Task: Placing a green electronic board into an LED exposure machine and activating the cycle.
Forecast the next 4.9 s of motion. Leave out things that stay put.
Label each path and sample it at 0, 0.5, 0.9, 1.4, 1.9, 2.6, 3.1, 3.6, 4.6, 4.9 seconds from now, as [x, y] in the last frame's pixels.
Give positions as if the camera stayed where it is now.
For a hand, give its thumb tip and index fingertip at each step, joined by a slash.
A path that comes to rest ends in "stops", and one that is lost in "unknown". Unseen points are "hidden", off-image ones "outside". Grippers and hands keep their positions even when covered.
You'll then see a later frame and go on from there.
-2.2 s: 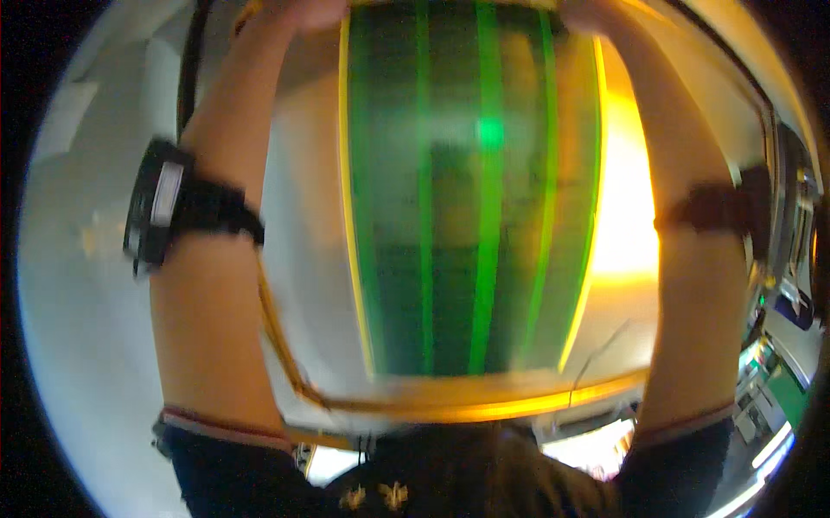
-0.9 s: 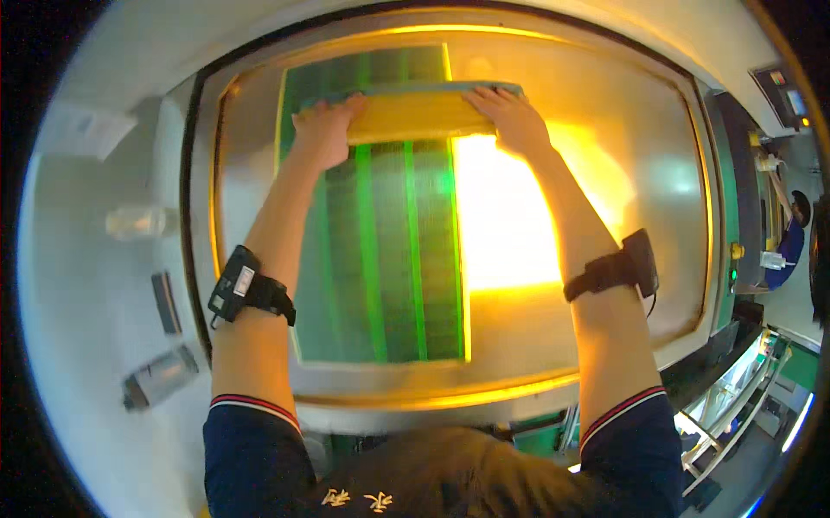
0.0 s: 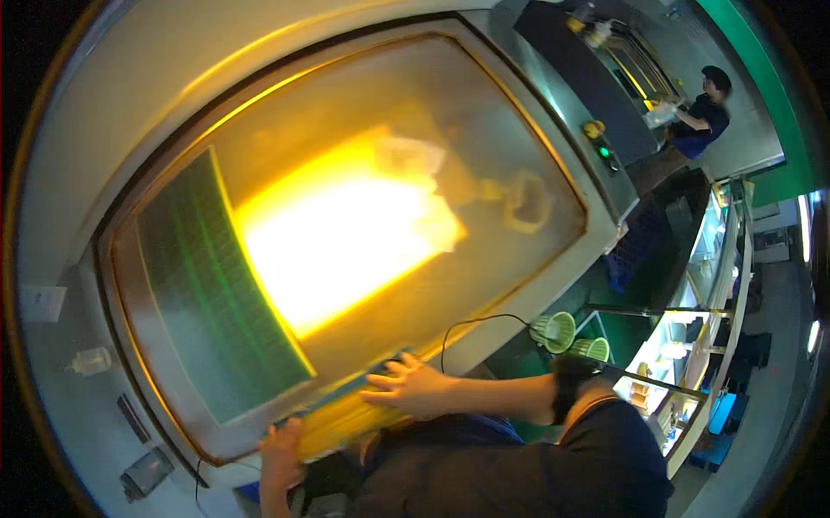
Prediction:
yellow squeegee with blue edge: [344, 412] [343, 363] [351, 363] [254, 367] [255, 168] [298, 349] [405, 319] [393, 316] hidden hidden
clear exposure frame lid with black handle: hidden hidden hidden hidden hidden hidden hidden hidden [292, 278] [205, 456]
left hand: [295, 456]/[296, 415] [308, 438]/[302, 399] [316, 436]/[303, 397] [213, 393]/[214, 363] [218, 228]/[220, 211] [266, 395]/[256, 365] [358, 439]/[342, 417] [319, 423]/[306, 401] [240, 472]/[214, 440] outside/[155, 465]
right hand: [397, 402]/[365, 388] [589, 184]/[614, 167] [576, 179]/[591, 168] [497, 410]/[516, 390] [439, 437]/[460, 411] [361, 329]/[337, 311] [463, 298]/[443, 292] [411, 299]/[403, 276] [377, 423]/[394, 396] [297, 444]/[278, 434]

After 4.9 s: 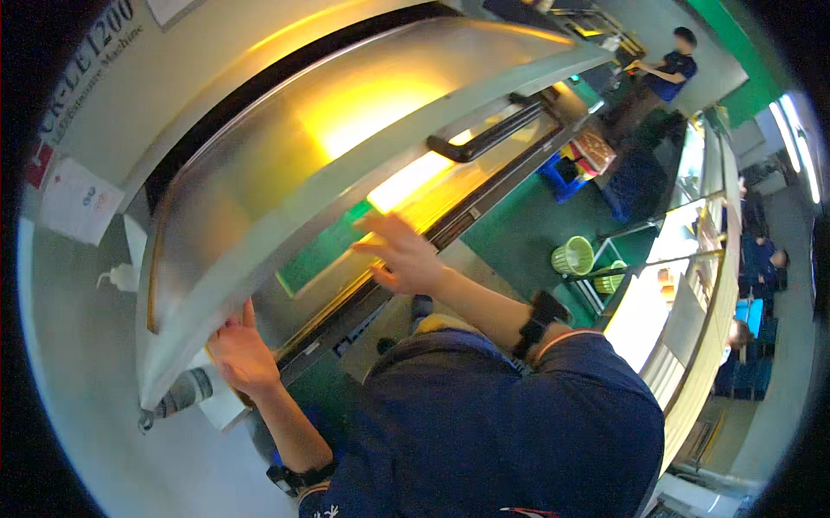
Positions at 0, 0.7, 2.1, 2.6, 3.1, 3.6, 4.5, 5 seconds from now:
dark green striped circuit board: [305, 227] [343, 187] [558, 468] [580, 492] [580, 492] [580, 492] hidden hidden
squarish green fine-patterned circuit board: hidden hidden outside outside outside [592, 402] [301, 198] [304, 204]
clear exposure frame lid with black handle: [331, 149] [397, 24] [600, 218] [600, 218] [600, 218] [600, 218] [600, 218] [334, 75]
left hand: [222, 356]/[205, 295] [102, 308]/[119, 245] [426, 369]/[436, 353] [542, 449]/[555, 440] [576, 447]/[576, 439] [544, 351]/[550, 342] [337, 251]/[324, 237] [350, 243]/[327, 223]
right hand: [378, 260]/[363, 236] [387, 195]/[407, 180] [511, 460]/[505, 455] [575, 490]/[599, 493] [586, 497]/[608, 507] [542, 455]/[561, 439] [452, 229]/[444, 196] [451, 95]/[456, 66]

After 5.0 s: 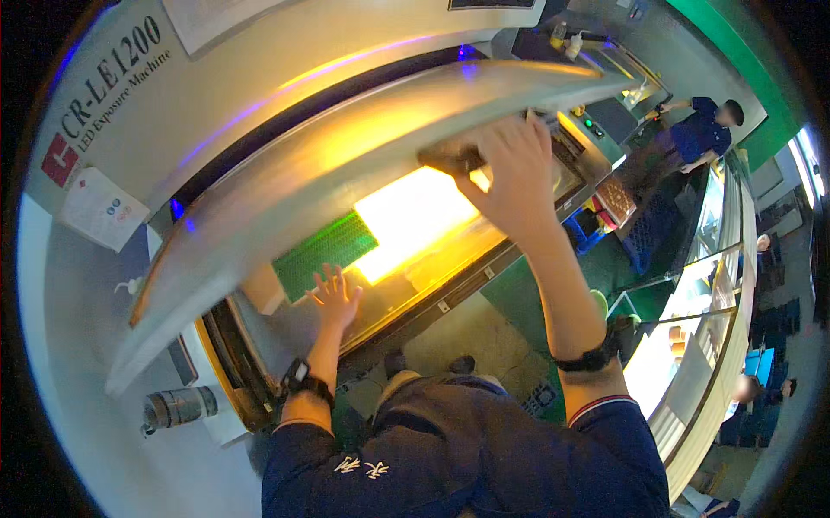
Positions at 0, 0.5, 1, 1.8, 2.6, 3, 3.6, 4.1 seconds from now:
yellow squeegee with blue edge: hidden hidden hidden hidden [454, 269] [513, 309] [395, 305] [291, 189]
squarish green fine-patterned circuit board: [322, 246] [312, 227] stops
clear exposure frame lid with black handle: [350, 149] [369, 206] [382, 214] [389, 210] stops
left hand: [363, 290]/[343, 268] [414, 317]/[417, 296] [367, 312]/[354, 287] [437, 305]/[421, 285] [434, 308]/[420, 287] [434, 301]/[419, 282] [355, 350]/[352, 318] [248, 219]/[247, 203]
right hand: [465, 172]/[472, 144] [471, 333]/[478, 320] [476, 342]/[484, 330] [506, 318]/[502, 316] [507, 289]/[503, 276] [561, 310]/[548, 302] [436, 287]/[420, 278] [325, 176]/[306, 170]

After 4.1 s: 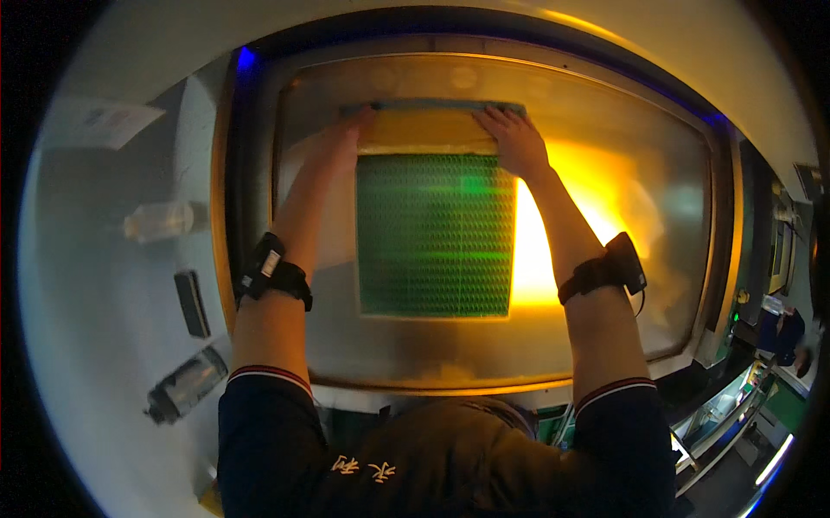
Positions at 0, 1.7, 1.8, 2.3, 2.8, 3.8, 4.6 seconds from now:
yellow squeegee with blue edge: [431, 128] [478, 362] [483, 366] [541, 435] hidden hidden hidden
left hand: [342, 136]/[352, 110] [404, 345]/[413, 312] [405, 361]/[417, 332] [477, 435]/[491, 414] [467, 350]/[457, 343] [475, 391]/[452, 378] [456, 417]/[438, 396]
right hand: [490, 141]/[468, 113] [525, 357]/[515, 333] [520, 366]/[511, 343] [569, 423]/[566, 409] [604, 420]/[606, 405] [711, 316]/[729, 316] [718, 311]/[727, 308]

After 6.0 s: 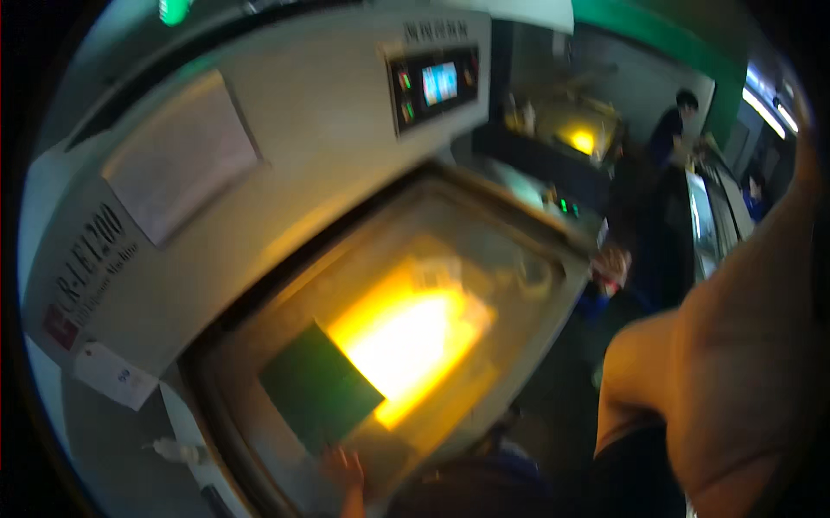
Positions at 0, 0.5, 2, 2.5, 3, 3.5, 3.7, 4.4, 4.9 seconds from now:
long green striped circuit board: hidden hidden [312, 370] [312, 370] [312, 370] [312, 370] [313, 397] [548, 489] outside
clear exposure frame lid with black handle: hidden hidden [328, 319] [348, 354] [326, 373] [396, 272] [366, 252] [453, 200] [453, 200]
left hand: [355, 454]/[335, 442] [379, 466]/[350, 459] outside outside [328, 459]/[308, 456] [318, 463]/[320, 460] [335, 477]/[315, 463] [438, 512]/[443, 495] outside

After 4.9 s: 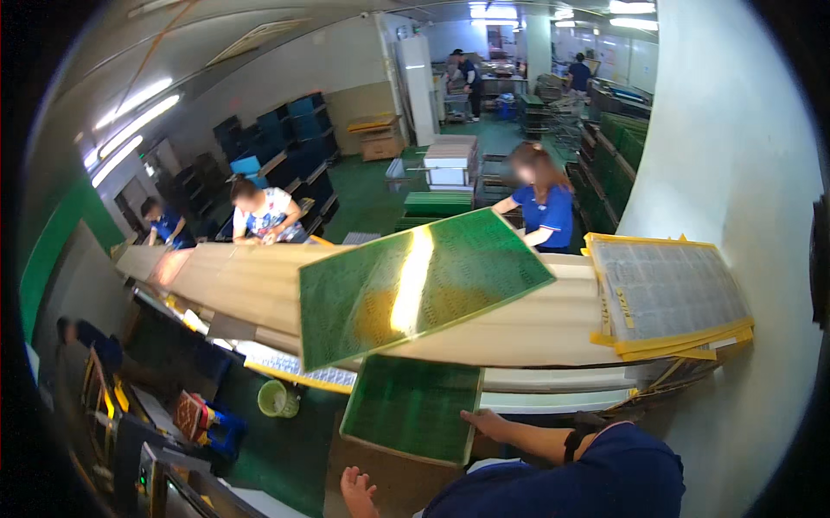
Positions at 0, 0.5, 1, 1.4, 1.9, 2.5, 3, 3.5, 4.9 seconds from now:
long green circuit board with dotted pads: [415, 285] [414, 284] [416, 339] [352, 390] outside hidden hidden hidden hidden
left hand: [358, 474]/[349, 472] [301, 362]/[304, 360] [272, 372]/[293, 363] [304, 442]/[312, 433] outside outside outside outside outside
right hand: [462, 411]/[468, 424] [460, 424]/[470, 438] [463, 410]/[455, 395] [446, 413]/[427, 409] outside outside unknown

